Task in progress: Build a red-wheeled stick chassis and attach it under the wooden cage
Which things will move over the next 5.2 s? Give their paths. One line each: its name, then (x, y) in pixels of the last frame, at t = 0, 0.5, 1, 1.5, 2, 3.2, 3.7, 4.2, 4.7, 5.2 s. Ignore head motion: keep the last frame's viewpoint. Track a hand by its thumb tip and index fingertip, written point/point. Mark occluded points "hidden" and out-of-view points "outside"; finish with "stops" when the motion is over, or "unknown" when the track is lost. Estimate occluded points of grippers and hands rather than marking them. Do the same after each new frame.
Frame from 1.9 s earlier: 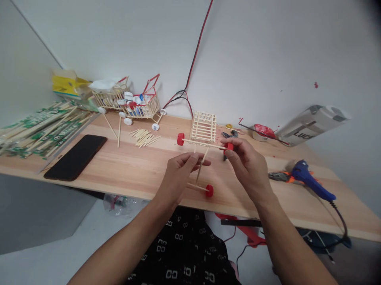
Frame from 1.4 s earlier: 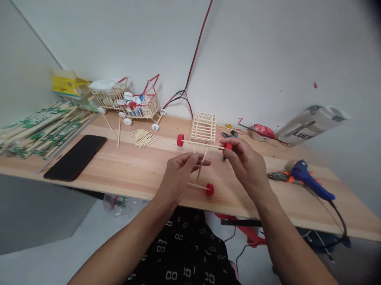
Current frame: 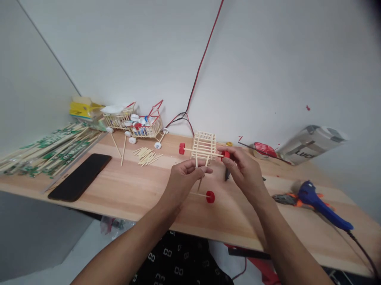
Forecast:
red-wheeled stick chassis: (201, 173) (209, 165) (208, 169) stops
left hand: (208, 168)/(208, 165) (215, 161)/(215, 159) (214, 164)/(214, 162) (213, 164)/(215, 163) (213, 164)/(213, 162) (215, 165)/(213, 163) (214, 165)/(212, 163) (214, 165)/(213, 163) stops

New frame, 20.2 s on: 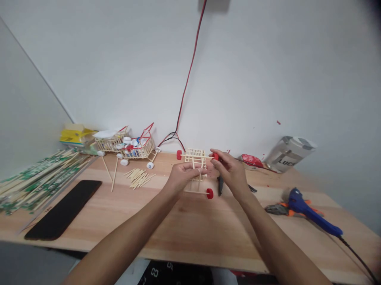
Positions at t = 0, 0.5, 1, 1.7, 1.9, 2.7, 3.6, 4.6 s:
red-wheeled stick chassis: (197, 173) (194, 178) (196, 180) stops
left hand: (207, 169)/(205, 168) (202, 173)/(202, 171) stops
right hand: (213, 160)/(210, 150) (210, 165)/(208, 156) stops

